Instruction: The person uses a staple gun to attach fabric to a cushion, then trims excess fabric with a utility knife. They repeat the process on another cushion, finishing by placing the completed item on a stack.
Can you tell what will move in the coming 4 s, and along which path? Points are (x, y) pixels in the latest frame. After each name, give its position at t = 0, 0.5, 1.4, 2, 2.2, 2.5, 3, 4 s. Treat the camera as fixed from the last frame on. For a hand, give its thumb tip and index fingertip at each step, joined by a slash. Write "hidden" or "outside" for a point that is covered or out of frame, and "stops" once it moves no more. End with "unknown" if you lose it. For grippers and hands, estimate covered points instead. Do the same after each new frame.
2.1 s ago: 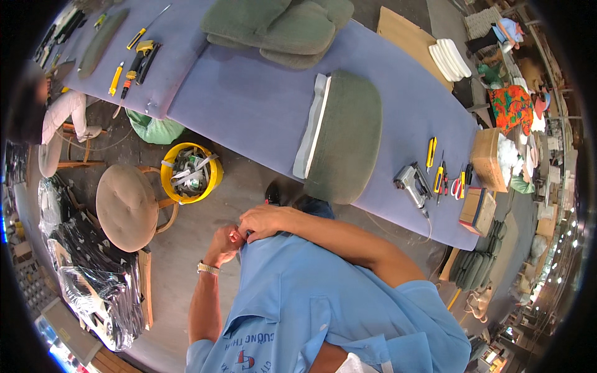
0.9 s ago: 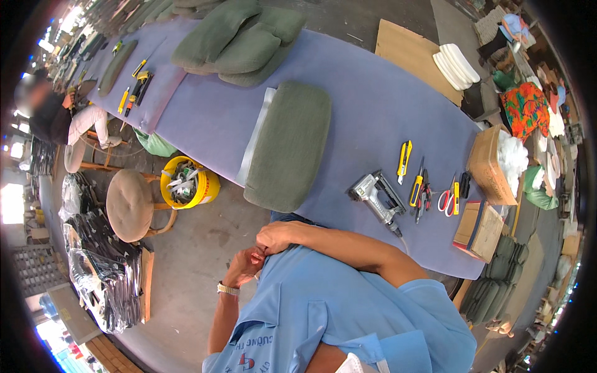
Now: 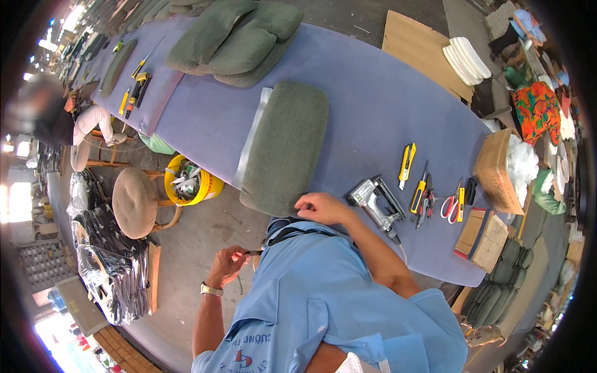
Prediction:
left hand: (249, 257)/(248, 256) (247, 260)/(244, 256) outside outside outside outside outside/(385, 332) (291, 359)/(352, 327)
right hand: (299, 216)/(297, 209) (315, 201)/(315, 192) (375, 200)/(378, 195) (382, 196)/(383, 196) stops

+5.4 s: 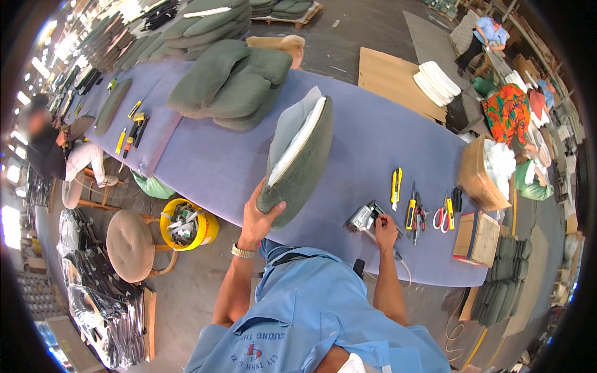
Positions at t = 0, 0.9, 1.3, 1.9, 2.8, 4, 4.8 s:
green cushion with white fabric edge: (298, 159) (307, 163) (312, 169) (319, 144) (245, 155) (266, 205) (284, 199)
left hand: (285, 204)/(269, 179) (266, 225)/(274, 195) (296, 170)/(308, 168) (314, 158)/(324, 158) (191, 108)/(197, 96) (195, 169)/(206, 174) (217, 196)/(208, 197)
right hand: (380, 218)/(381, 216) (304, 166)/(337, 160) (306, 166)/(338, 158) (314, 145)/(342, 132) (282, 211)/(291, 206) (347, 197)/(341, 205) (328, 179)/(328, 166)

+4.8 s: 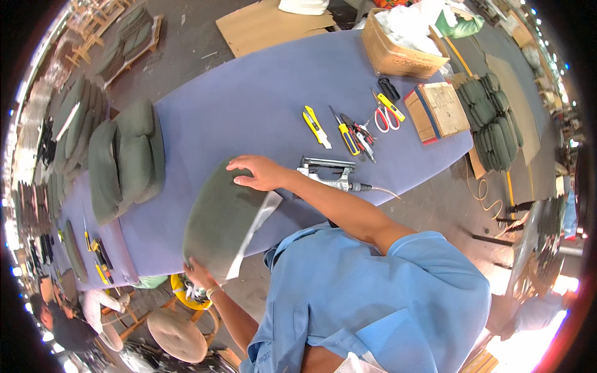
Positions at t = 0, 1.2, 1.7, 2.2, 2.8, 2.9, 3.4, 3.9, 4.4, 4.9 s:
left hand: (187, 260)/(184, 263) (212, 230)/(196, 232) (214, 230)/(197, 232) unknown
right hand: (236, 185)/(228, 172) (452, 313)/outside (422, 343)/outside (412, 351)/outside (408, 357)/outside (422, 358)/outside (400, 370)/outside (426, 359)/outside (427, 369)/outside outside

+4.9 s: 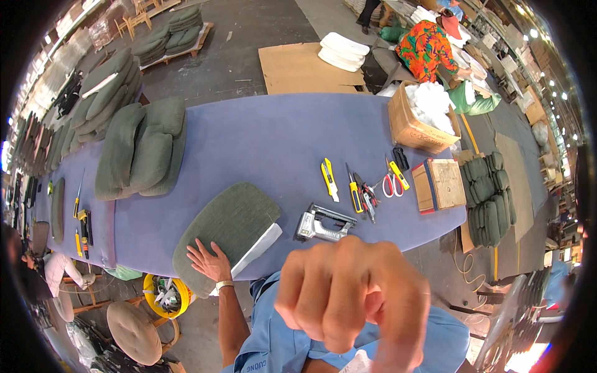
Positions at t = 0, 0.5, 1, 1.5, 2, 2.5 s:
right hand: (425, 362)/outside outside outside outside outside outside/(264, 336)

